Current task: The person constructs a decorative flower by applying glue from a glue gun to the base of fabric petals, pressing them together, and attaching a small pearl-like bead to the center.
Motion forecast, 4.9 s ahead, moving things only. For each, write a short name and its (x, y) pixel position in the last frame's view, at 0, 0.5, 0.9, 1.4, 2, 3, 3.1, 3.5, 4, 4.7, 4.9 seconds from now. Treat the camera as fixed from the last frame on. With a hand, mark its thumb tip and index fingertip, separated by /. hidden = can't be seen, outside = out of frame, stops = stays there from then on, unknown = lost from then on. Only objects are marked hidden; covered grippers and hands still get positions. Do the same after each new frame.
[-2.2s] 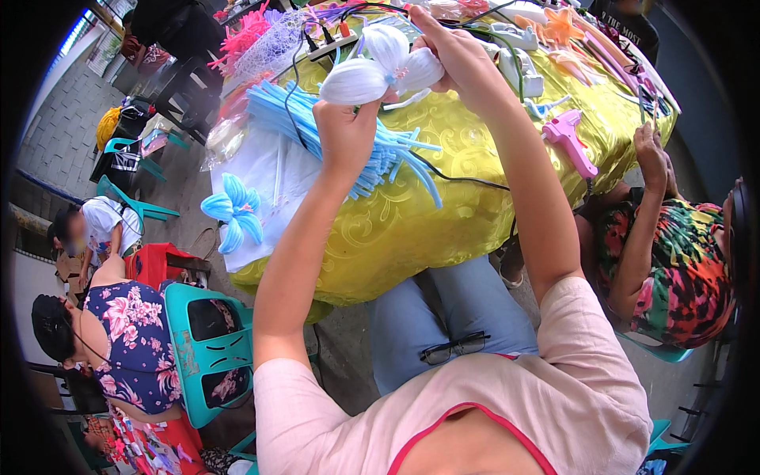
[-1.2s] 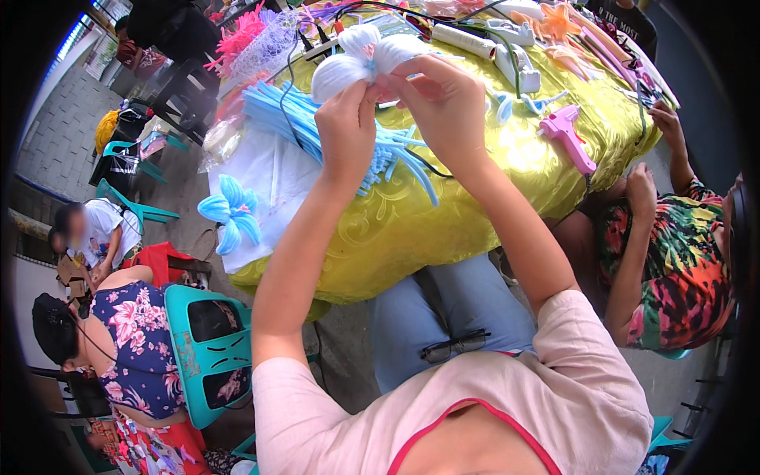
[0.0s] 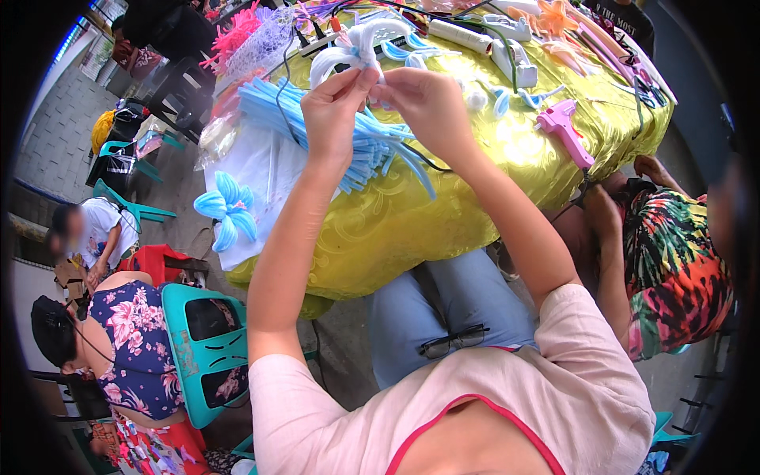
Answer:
white flower with blue center: (359, 53) (363, 59) (361, 64) (360, 58) (362, 55) (298, 50) (297, 50) (300, 52) (314, 62) (331, 72) (344, 72)
white petal with stem: hidden hidden hidden hidden hidden (376, 78) (376, 78) (364, 54) (392, 17) (374, 31) (391, 33)
left hand: (370, 71)/(372, 71) (378, 73)/(399, 68) (374, 70)/(390, 65) (347, 65)/(383, 73) (359, 66)/(393, 70) (303, 62)/(323, 57) (304, 62)/(325, 59) (306, 62)/(329, 63) (346, 74)/(344, 55) (361, 90)/(358, 70) (372, 94)/(365, 70)
right hand: (380, 87)/(379, 82) (399, 82)/(387, 94) (393, 87)/(387, 109) (381, 102)/(375, 103) (379, 93)/(371, 107) (388, 68)/(375, 55) (371, 65)/(355, 49) (377, 37)/(381, 38) (400, 65)/(390, 55) (373, 82)/(373, 76) (379, 81)/(382, 78)

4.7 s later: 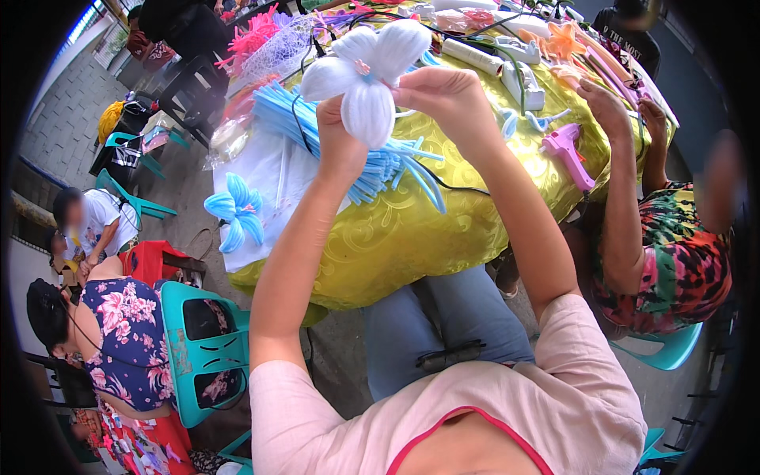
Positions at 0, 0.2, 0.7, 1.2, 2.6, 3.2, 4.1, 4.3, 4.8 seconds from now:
white flower with blue center: (356, 81) (368, 83) (384, 86) (376, 83) (396, 92) (402, 98) (396, 92) (396, 92) (388, 83)
white petal with stem: (400, 47) (414, 51) (426, 58) (459, 99) hidden hidden (436, 78) stops
left hand: (382, 100)/(382, 82) (392, 105)/(388, 83) (388, 97)/(389, 82) (396, 103)/(400, 86) (393, 106)/(400, 95) (389, 104)/(398, 99) (391, 102)/(402, 94) (393, 101)/(405, 92) (393, 100)/(401, 85)
right hand: (395, 94)/(394, 89) (401, 94)/(402, 92) (407, 94)/(408, 90) (455, 128)/(462, 121) (433, 74)/(428, 75) (436, 81)/(429, 82) (467, 125)/(457, 116) (471, 130)/(464, 122) (482, 123)/(475, 113)

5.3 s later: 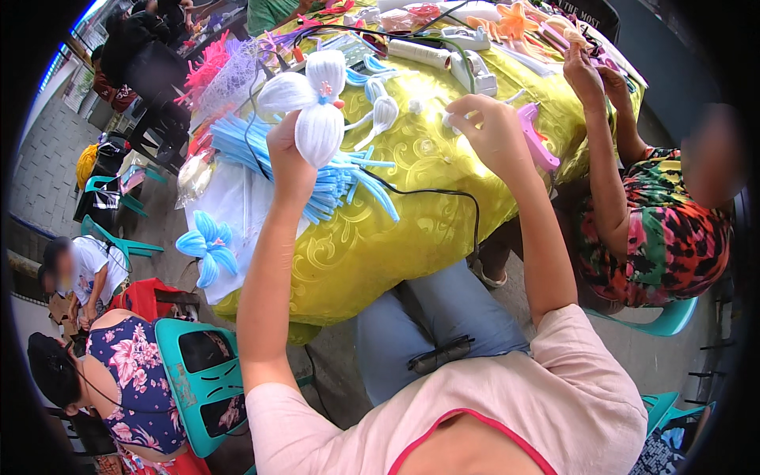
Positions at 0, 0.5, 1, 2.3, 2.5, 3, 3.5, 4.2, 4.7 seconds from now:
white flower with blue center: (315, 101) (319, 100) (315, 102) (307, 90) (309, 88) (302, 83) stops
pink glue gun: (533, 133) (520, 127) (521, 129) (402, 112) (395, 116) (378, 119) (371, 127) stops
left hand: (327, 123)/(331, 106) (330, 123)/(336, 107) (328, 124)/(333, 107) (327, 113)/(326, 97) (326, 107)/(329, 97) (308, 99)/(324, 96) (303, 100)/(323, 96) stops
right hand: (461, 115)/(456, 105) (525, 136)/(543, 120) (530, 148)/(541, 136) (399, 149)/(422, 129) (394, 154)/(422, 133) (378, 158)/(403, 128) (372, 166)/(404, 136) (373, 164)/(403, 132) (373, 160)/(405, 127)

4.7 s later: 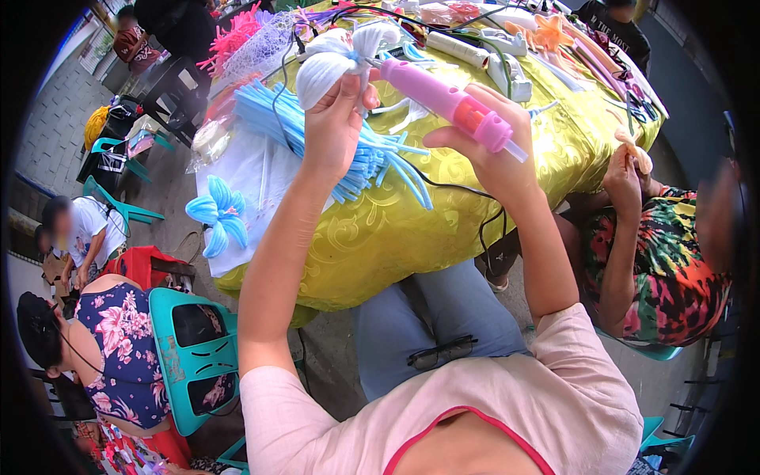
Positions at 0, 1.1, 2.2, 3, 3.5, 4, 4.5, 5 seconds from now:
pink glue gun: (444, 102) (443, 105) (450, 109) (441, 97) (464, 104) (489, 100) (485, 88) (486, 82)
left hand: (345, 73)/(368, 84) (343, 77)/(372, 72) (343, 79)/(371, 76) (343, 76)/(374, 74) (338, 75)/(371, 75) (352, 78)/(383, 77) stops
right hand: (418, 145)/(453, 118) (419, 152)/(460, 121) (422, 152)/(466, 122) (421, 137)/(451, 109) (434, 151)/(470, 112) (458, 131)/(479, 107) (470, 110)/(466, 103) (475, 103)/(468, 99)

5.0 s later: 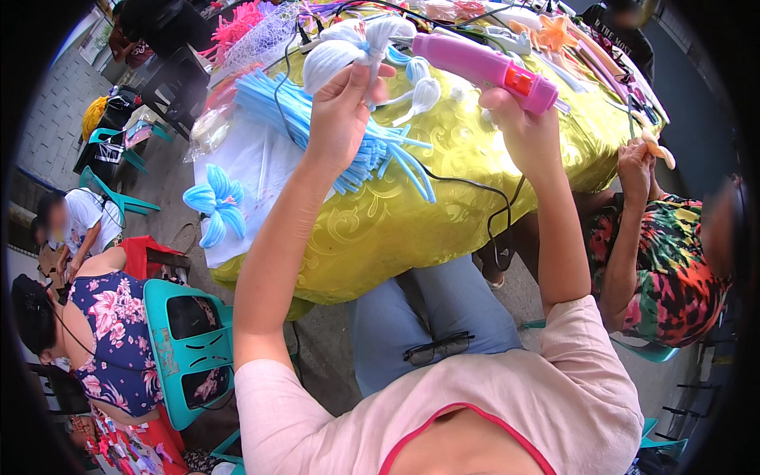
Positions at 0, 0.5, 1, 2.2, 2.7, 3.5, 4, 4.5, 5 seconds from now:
white flower with blue center: (354, 49) (354, 49) (354, 50) (349, 47) (354, 49) (352, 47) (359, 48) (372, 64) (384, 77)
white petal with stem: (417, 70) (417, 70) (417, 70) (417, 70) (451, 59) (402, 52) (403, 47) (417, 48) (432, 65)
pink glue gun: (484, 68) (481, 68) (502, 99) (568, 129) stops
left hand: (358, 63)/(387, 66) (358, 64)/(388, 67) (357, 66)/(387, 68) (350, 62)/(379, 61) (363, 63)/(372, 57) (361, 63)/(360, 51) (368, 67)/(376, 59) (382, 88)/(390, 75) (376, 91)/(380, 79)
right hand: (474, 89)/(468, 87) (473, 89)/(465, 87) (481, 126)/(516, 100) (437, 87)/(449, 70) (470, 61)/(464, 45) (428, 44)/(428, 32) (425, 39)/(426, 27) (439, 38)/(437, 24) (450, 35)/(433, 27)

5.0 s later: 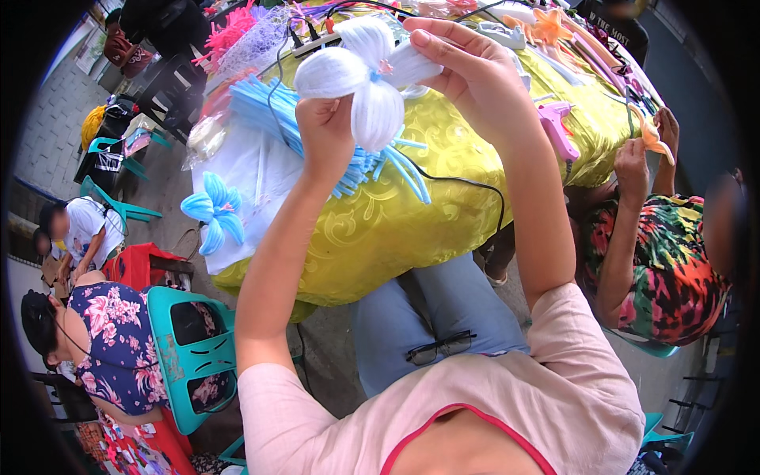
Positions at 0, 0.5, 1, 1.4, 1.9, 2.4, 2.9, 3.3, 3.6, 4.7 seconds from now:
white flower with blue center: (368, 78) (378, 87) (380, 78) (384, 79) (390, 86) (403, 91) (399, 67) (378, 61) (363, 55) (372, 40)
white petal with stem: (411, 64) (415, 69) (421, 81) (427, 82) (430, 83) (438, 114) (427, 98) (400, 92) (384, 87) (418, 44)
left hand: (362, 93)/(366, 82) (362, 96)/(367, 87) (378, 98)/(386, 82) (376, 97)/(382, 83) (376, 94)/(385, 88) (392, 108)/(400, 97) (400, 101)/(388, 78) (377, 86)/(361, 65) (365, 77)/(346, 58) (374, 69)/(383, 69)
right hand: (426, 34)/(412, 29) (416, 31)/(409, 24) (425, 47)/(411, 69) (431, 44)/(417, 71) (433, 47)/(421, 73) (428, 31)/(412, 48) (438, 23)/(424, 29) (421, 21)/(411, 26) (418, 18)/(406, 21) (473, 9)/(443, 9)

